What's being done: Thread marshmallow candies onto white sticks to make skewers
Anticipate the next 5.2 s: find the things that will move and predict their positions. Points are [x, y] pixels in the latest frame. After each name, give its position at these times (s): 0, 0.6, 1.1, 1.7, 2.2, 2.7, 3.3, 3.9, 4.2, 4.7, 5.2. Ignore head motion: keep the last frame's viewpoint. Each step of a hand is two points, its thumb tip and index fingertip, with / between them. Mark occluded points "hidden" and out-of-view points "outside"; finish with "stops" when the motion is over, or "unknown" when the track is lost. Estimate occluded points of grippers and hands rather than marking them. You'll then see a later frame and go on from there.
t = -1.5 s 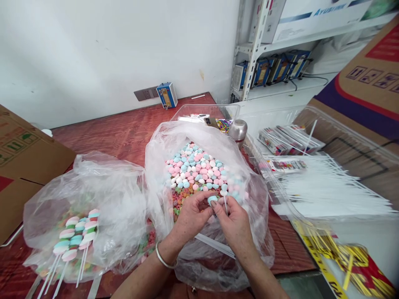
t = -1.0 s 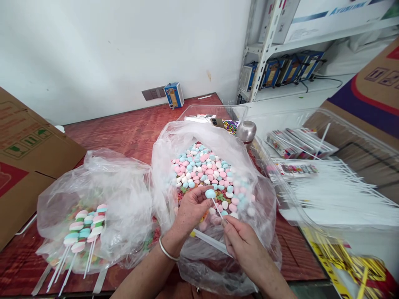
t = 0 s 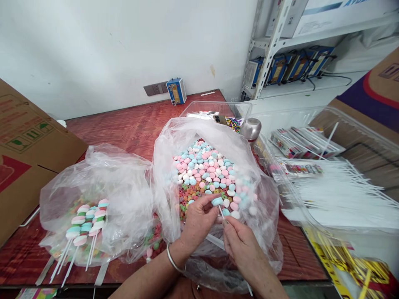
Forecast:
white stick: [223, 216] [233, 202] [227, 200] [229, 201] [225, 204] [227, 206] [239, 202] [239, 202] [237, 202] [232, 207] [233, 209]
blue marshmallow: [217, 201] [227, 199] [223, 196] [223, 197] [220, 199] [225, 202] [237, 196] [236, 197] [235, 197] [229, 201] [229, 202]
pink marshmallow: hidden hidden hidden hidden hidden hidden hidden hidden [214, 170] [217, 177] [221, 184]
green candy ring: hidden hidden hidden hidden [212, 192] [221, 199] [235, 191] [234, 192] [233, 192] [226, 195] [226, 196]
left hand: [220, 207]/[222, 195] [203, 191]/[207, 188] [205, 188]/[207, 187] [209, 185]/[208, 182] [218, 193]/[216, 193] [222, 198]/[223, 198] [213, 175]/[209, 175] [211, 170]/[214, 167] [216, 173]/[214, 170] [221, 180]/[216, 175] [225, 187]/[224, 182]
right hand: [222, 220]/[223, 233] [240, 211]/[236, 213] [236, 202]/[232, 208] [232, 204]/[232, 210] [226, 207]/[224, 212] [228, 207]/[222, 211] [238, 202]/[236, 211] [237, 203]/[234, 211] [235, 203]/[233, 214] [230, 207]/[228, 219] [232, 206]/[225, 214]

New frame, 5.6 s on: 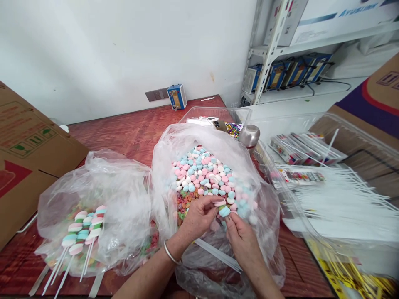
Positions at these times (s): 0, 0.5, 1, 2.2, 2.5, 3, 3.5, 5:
white stick: [228, 218] [223, 219] [215, 219] [219, 232] [220, 230] [214, 226] hidden [223, 221]
blue marshmallow: [224, 212] [219, 213] [211, 215] [214, 227] [215, 225] [211, 220] hidden [220, 215]
pink marshmallow: [220, 203] [211, 203] [202, 206] [204, 218] [205, 215] [203, 209] [209, 214] [215, 203]
green candy ring: [222, 208] [215, 208] [206, 211] [209, 223] [210, 220] [207, 215] hidden [217, 209]
left hand: [219, 208]/[225, 199] [186, 195]/[188, 196] [194, 198]/[195, 199] [194, 211]/[195, 208] [197, 210]/[199, 209] [199, 197]/[200, 198] [210, 201]/[214, 211] [197, 170]/[199, 171]
right hand: [225, 217]/[223, 227] [226, 221]/[227, 233] [218, 222]/[218, 232] [222, 234]/[220, 243] [222, 233]/[221, 244] [220, 232]/[211, 221] unknown

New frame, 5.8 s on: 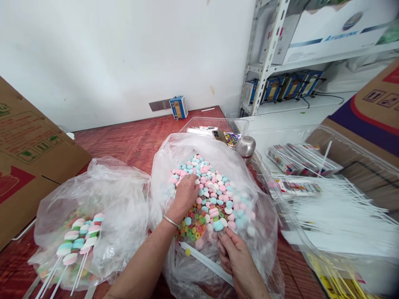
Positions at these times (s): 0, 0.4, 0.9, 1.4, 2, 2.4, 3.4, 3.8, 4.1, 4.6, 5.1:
white stick: [221, 232] [219, 232] [217, 232] [214, 228] [199, 232] [49, 294] [58, 277] stops
blue marshmallow: [218, 225] [215, 226] [214, 226] [212, 221] [197, 226] hidden hidden hidden hidden hidden hidden
pink marshmallow: [214, 213] [209, 213] [209, 213] [210, 208] [194, 217] hidden hidden hidden hidden hidden hidden
white marshmallow: hidden [202, 193] [204, 197] [208, 197] [188, 204] [62, 219] [79, 223] [79, 223] [79, 223] [79, 223] hidden
white stick: hidden hidden hidden hidden hidden [203, 261] [200, 236] [235, 230] [226, 229] [227, 219] [226, 219]
left hand: [197, 185]/[199, 179] [204, 196]/[202, 189] [208, 201]/[207, 194] [206, 197]/[205, 195] [192, 201]/[195, 210] [82, 214]/[77, 214] [188, 244]/[190, 242] [197, 243]/[207, 236] [186, 213]/[187, 215] [209, 205]/[211, 208] [209, 186]/[213, 188]
right hand: [217, 230]/[218, 240] [215, 233]/[215, 243] [213, 231]/[212, 246] [209, 227]/[208, 235] [200, 237]/[195, 237] [213, 252]/[213, 260] [222, 261]/[220, 253] [231, 238]/[226, 228] [232, 242]/[225, 232] [239, 235]/[234, 228] [239, 234]/[234, 228]

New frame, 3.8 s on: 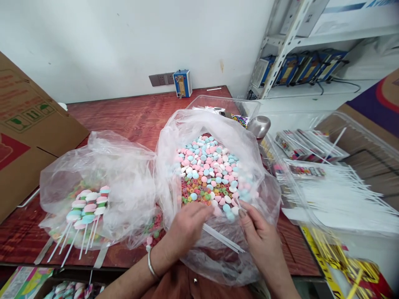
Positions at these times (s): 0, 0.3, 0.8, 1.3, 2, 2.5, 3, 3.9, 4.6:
white stick: [239, 206] [228, 205] [230, 197] [229, 197] [227, 189] [227, 192] [229, 202] [202, 195] [210, 201]
pink and white marshmallow: hidden hidden hidden hidden [220, 171] [221, 178] [223, 194] [197, 191] [205, 196]
left hand: [205, 215]/[215, 209] [192, 189]/[193, 191] [215, 183]/[217, 186] [217, 166]/[220, 167] [224, 175]/[219, 170] [224, 184]/[220, 177] [227, 199]/[227, 195] [184, 189]/[186, 189] [195, 187]/[197, 185]
right hand: [239, 211]/[232, 203] [235, 215]/[229, 207] [243, 210]/[238, 204] [243, 209]/[238, 204] [242, 205]/[232, 191] [241, 208]/[232, 193] [238, 215]/[229, 202] [208, 200]/[203, 199] [212, 203]/[211, 210]

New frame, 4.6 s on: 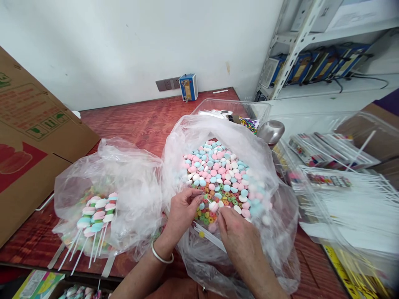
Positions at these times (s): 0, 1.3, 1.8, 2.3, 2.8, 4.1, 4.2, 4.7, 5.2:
white stick: [218, 211] [237, 207] [238, 207] [243, 203] [241, 210] [238, 208] [238, 209] [236, 214] [226, 211]
pink and white marshmallow: [213, 207] [234, 201] [235, 201] [240, 197] [238, 203] [236, 202] [237, 203] [231, 208] [222, 206]
pink marshmallow: hidden hidden hidden [227, 172] [226, 177] [235, 192] [237, 195] [225, 197] [214, 196]
left hand: [203, 196]/[204, 194] [212, 182]/[216, 182] [213, 168]/[218, 165] [229, 173]/[226, 170] [231, 183]/[225, 174] [233, 198]/[239, 189] [232, 200]/[241, 191] [195, 186]/[198, 187] [208, 188]/[206, 186]
right hand: [221, 214]/[220, 222] [237, 207]/[236, 218] [238, 209]/[237, 220] [243, 206]/[241, 217] [240, 210]/[238, 225] [237, 208]/[229, 211] [238, 208]/[230, 212] [236, 215]/[236, 228] [229, 215]/[226, 222]

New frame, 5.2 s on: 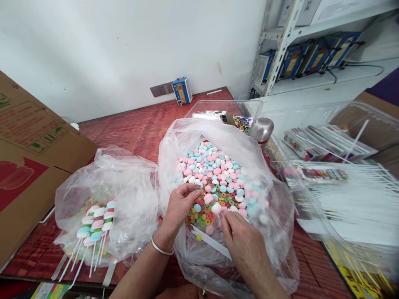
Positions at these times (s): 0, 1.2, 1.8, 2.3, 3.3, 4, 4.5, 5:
white stick: [221, 213] [234, 220] [231, 221] [232, 222] [227, 212] [228, 212] [239, 198] [238, 210]
pink and white marshmallow: [216, 208] [229, 215] [226, 214] [229, 216] [225, 206] [225, 206] [237, 187] [235, 200]
pink marshmallow: [208, 199] [220, 204] [218, 204] [224, 206] [220, 194] [219, 195] [236, 174] [232, 187]
pink and blue marshmallow: hidden hidden hidden hidden hidden hidden [225, 195] [214, 192]
left hand: [201, 191]/[200, 188] [206, 196]/[209, 200] [216, 195]/[212, 197] [217, 191]/[225, 203] [192, 169]/[193, 167] [186, 163]/[192, 162] [230, 198]/[230, 195] [221, 196]/[216, 191]
right hand: [224, 216]/[222, 224] [234, 224]/[227, 224] [234, 226]/[227, 224] [230, 228]/[225, 220] [224, 212]/[223, 223] [226, 213]/[223, 224] [229, 198]/[225, 193] unknown

